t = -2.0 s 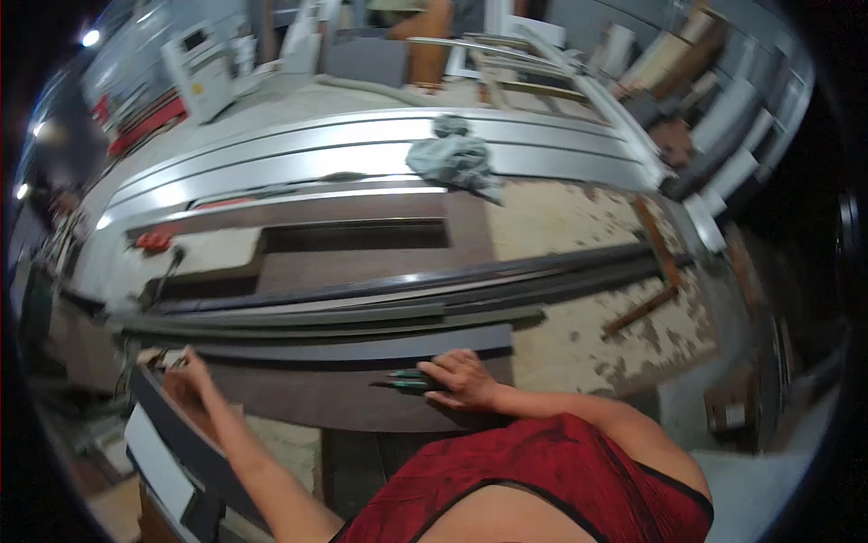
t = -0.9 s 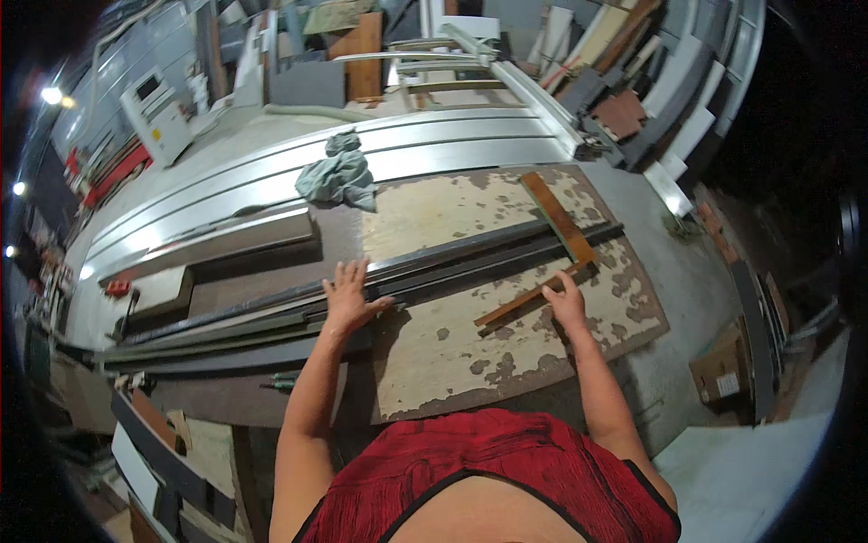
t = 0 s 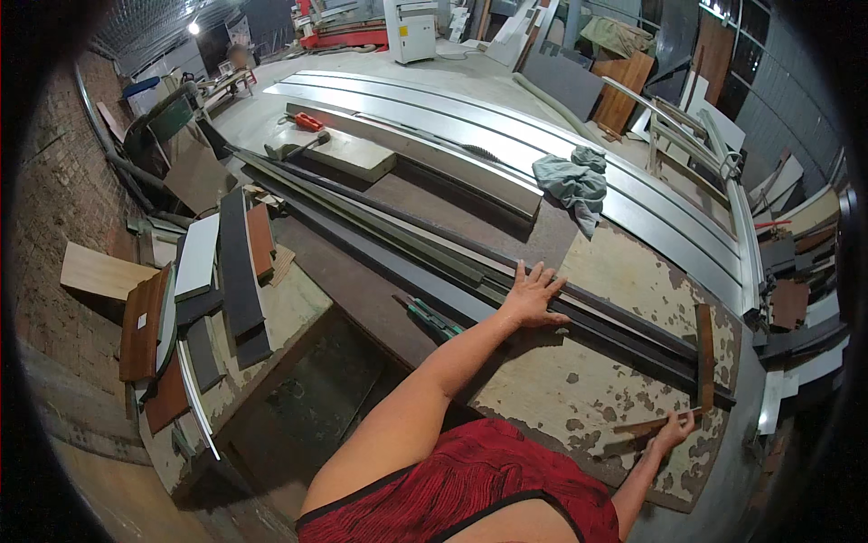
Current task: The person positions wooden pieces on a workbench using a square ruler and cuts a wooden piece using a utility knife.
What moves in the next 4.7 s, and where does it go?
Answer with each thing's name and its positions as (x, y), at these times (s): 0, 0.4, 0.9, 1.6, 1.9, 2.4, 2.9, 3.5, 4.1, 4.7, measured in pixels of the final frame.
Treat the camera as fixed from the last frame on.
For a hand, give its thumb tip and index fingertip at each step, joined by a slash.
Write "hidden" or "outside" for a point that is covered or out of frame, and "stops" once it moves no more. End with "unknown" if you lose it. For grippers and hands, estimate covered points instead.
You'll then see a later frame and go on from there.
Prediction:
L-shaped brown wooden piece: (703, 405) (712, 402) (771, 328) (729, 303) (712, 294) (654, 279) (570, 290) (561, 296) stops
green utility knife: (431, 318) (431, 318) (431, 318) (431, 318) (431, 318) (433, 328) (431, 329) (431, 326) (427, 327) (408, 332)
long gray strip with a dark face: (477, 251) (478, 248) (475, 262) (462, 264) (458, 270) (481, 277) stops
left hand: (565, 320)/(563, 275) (566, 319)/(563, 274) (566, 318)/(558, 280) (558, 340)/(552, 300) (552, 348)/(549, 308) (436, 327)/(423, 308) (437, 326)/(410, 300) (440, 324)/(403, 288) (434, 323)/(398, 288) (419, 332)/(385, 295)
right hand: (677, 411)/(691, 409) (692, 408)/(686, 416) (736, 379)/(742, 373) (707, 365)/(720, 346) (695, 360)/(708, 337) (666, 346)/(667, 321) (604, 330)/(598, 314) (596, 331)/(598, 326) (591, 339)/(598, 326) (591, 337)/(599, 324)

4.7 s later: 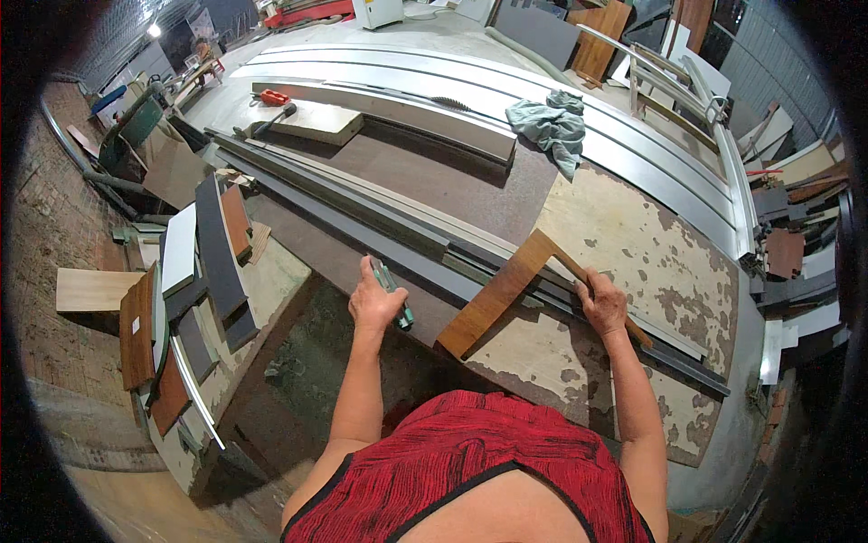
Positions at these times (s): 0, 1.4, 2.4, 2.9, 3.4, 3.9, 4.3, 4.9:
L-shaped brown wooden piece: (541, 246) (488, 242) (486, 243) (465, 200) (407, 191) (427, 207) (438, 235) (467, 247)
green utility knife: (389, 292) (475, 269) (623, 322) (625, 321) (625, 325) stops
left hand: (401, 290)/(363, 256) (485, 279)/(467, 236) (500, 246)/(489, 239) (487, 197)/(481, 185) (424, 175)/(423, 184) (447, 205)/(437, 202) (455, 238)/(446, 231) (489, 256)/(482, 245)
right hand: (580, 283)/(589, 270) (487, 312)/(502, 271) (611, 328)/(629, 312) stops

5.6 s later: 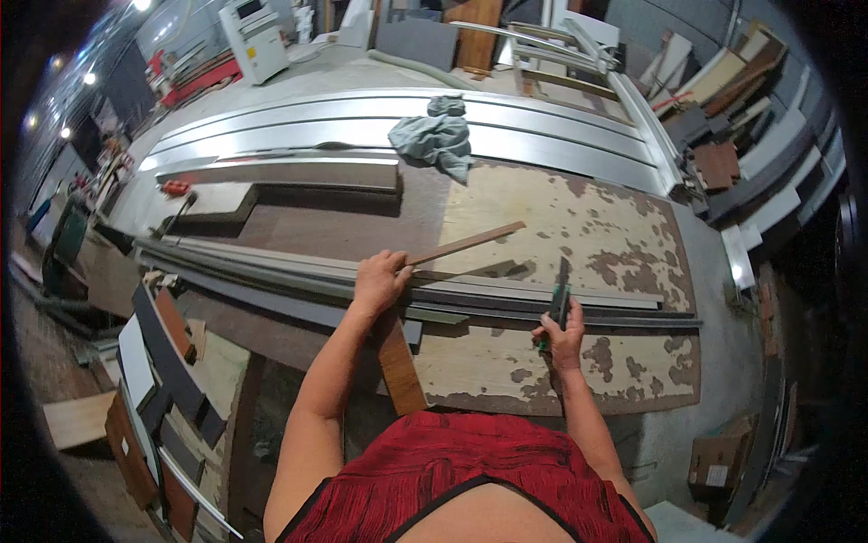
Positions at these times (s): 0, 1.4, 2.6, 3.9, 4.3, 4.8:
green utility knife: (557, 307) (552, 307) (492, 239) (491, 246) (489, 237) (487, 236)
left hand: (411, 268)/(403, 259) (485, 249)/(472, 244) (469, 234)/(462, 230) (475, 232)/(469, 224) stops
right hand: (547, 316)/(562, 294) (541, 317)/(556, 296) (496, 249)/(494, 223) (500, 257)/(494, 229) (495, 248)/(489, 219) (495, 246)/(489, 219)

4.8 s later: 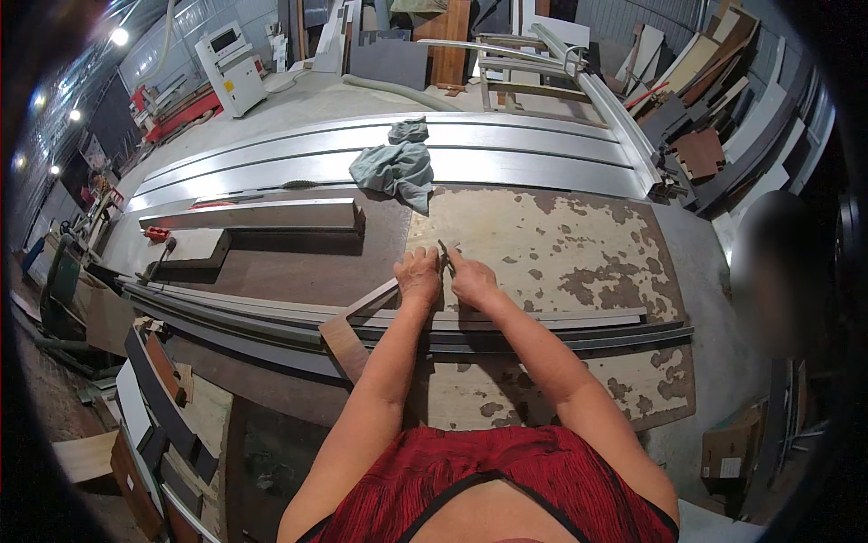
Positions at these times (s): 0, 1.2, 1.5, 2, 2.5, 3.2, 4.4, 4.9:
right hand: (459, 276)/(451, 248) (465, 287)/(458, 261) (457, 275)/(448, 248) (458, 274)/(448, 248) (468, 289)/(460, 259) (463, 286)/(457, 260) (464, 289)/(458, 266) (467, 283)/(458, 254)

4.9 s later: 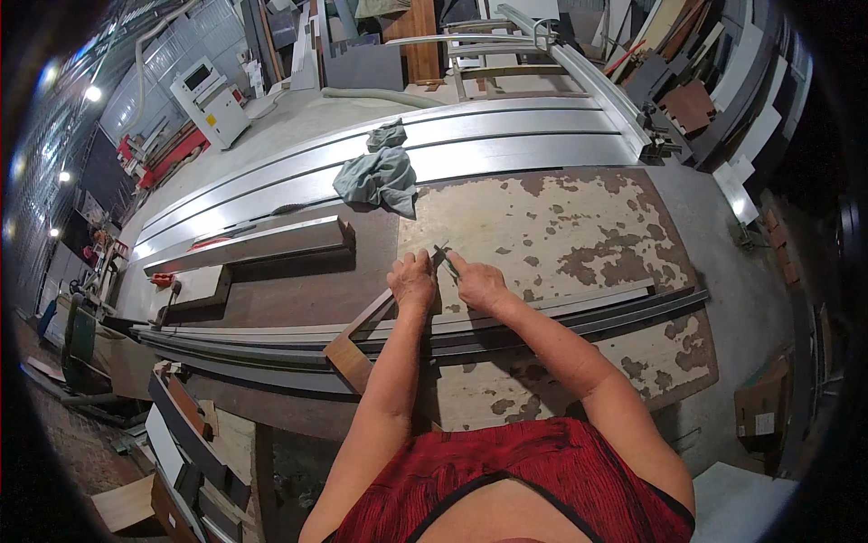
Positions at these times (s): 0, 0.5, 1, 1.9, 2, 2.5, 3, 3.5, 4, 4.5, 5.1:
green utility knife: (452, 270) (449, 272) (449, 272) (444, 268) (449, 272) (446, 270) (443, 267) (459, 273) (466, 270) (479, 271) (489, 265)
right hand: (465, 280)/(452, 252) (463, 283)/(449, 255) (461, 282)/(452, 261) (457, 278)/(444, 253) (461, 282)/(447, 256) (458, 282)/(445, 255) (455, 277)/(443, 250) (473, 287)/(463, 262) (471, 279)/(470, 255) (477, 275)/(479, 252) (488, 267)/(493, 244)

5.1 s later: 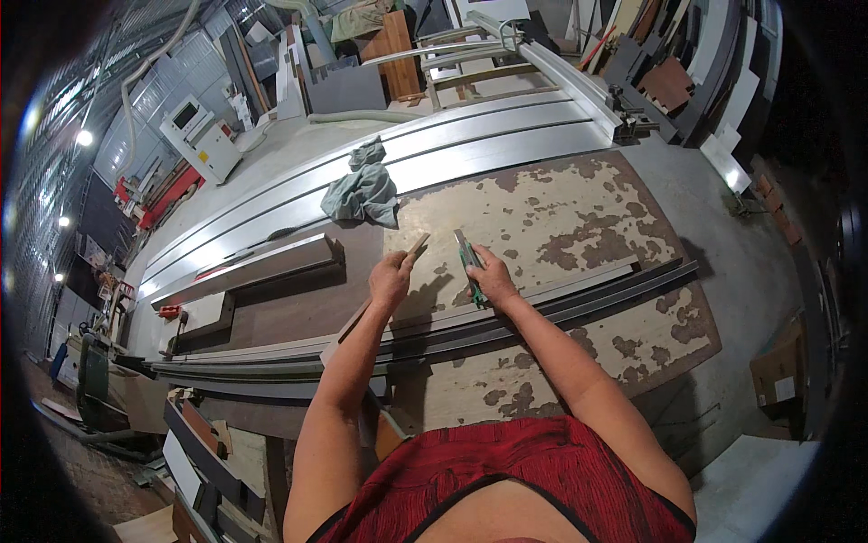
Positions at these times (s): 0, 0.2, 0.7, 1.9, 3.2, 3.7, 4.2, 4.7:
green utility knife: (471, 265) (470, 267) (466, 273) (438, 275) (431, 271) (430, 261) (438, 272) (437, 273)
left hand: (413, 255)/(407, 256) (412, 260)/(405, 262) (417, 267)/(409, 267) stops
right hand: (469, 267)/(472, 244) (466, 269)/(468, 245) (466, 275)/(466, 250) (447, 283)/(434, 258) (443, 280)/(428, 253) (439, 272)/(424, 247) (447, 281)/(434, 256) (448, 281)/(434, 256)

